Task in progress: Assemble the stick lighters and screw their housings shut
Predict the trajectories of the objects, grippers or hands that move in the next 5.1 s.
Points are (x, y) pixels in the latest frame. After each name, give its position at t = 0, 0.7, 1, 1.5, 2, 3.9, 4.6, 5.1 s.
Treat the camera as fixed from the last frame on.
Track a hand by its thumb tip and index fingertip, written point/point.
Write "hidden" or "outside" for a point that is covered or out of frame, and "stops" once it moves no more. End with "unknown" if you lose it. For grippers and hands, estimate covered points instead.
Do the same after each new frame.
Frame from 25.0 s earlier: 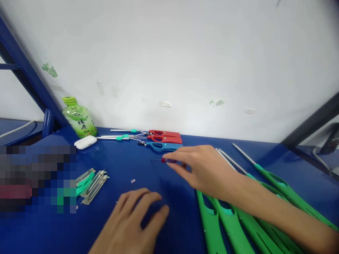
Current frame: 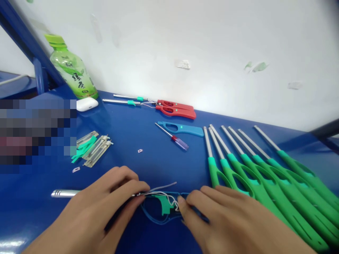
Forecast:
open blue stick lighter with metal tube: (159, 203) (158, 202) (158, 202) (158, 202) (158, 198) (150, 199) stops
clear plastic fuel tank: hidden hidden hidden hidden hidden (133, 138) (170, 185) (169, 184)
small metal valve lever: (76, 169) (76, 169) (76, 169) (76, 169) (76, 169) hidden (143, 182) (147, 174)
left hand: (142, 195)/(149, 186) (138, 196)/(156, 186) (141, 192)/(150, 191) (151, 199)/(151, 188) (140, 193)/(154, 181) unknown
right hand: (186, 206)/(191, 223) (177, 196)/(169, 202) (178, 196)/(168, 203) (176, 179)/(159, 177) (181, 184)/(167, 194) (132, 151)/(129, 138) (173, 179)/(175, 190) (163, 192)/(167, 199)

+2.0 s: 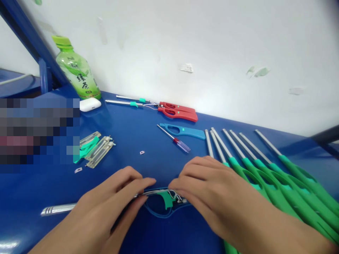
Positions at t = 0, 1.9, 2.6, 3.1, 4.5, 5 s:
open blue stick lighter with metal tube: (160, 201) (153, 202) stops
clear plastic fuel tank: hidden (136, 140) (172, 188) (172, 186) (164, 203) hidden
small metal valve lever: (78, 170) hidden (146, 185) (150, 177) hidden hidden
right hand: (183, 187)/(168, 196) (135, 153)/(132, 140) (175, 182)/(177, 193) (165, 195)/(170, 202) (160, 218)/(166, 217) unknown

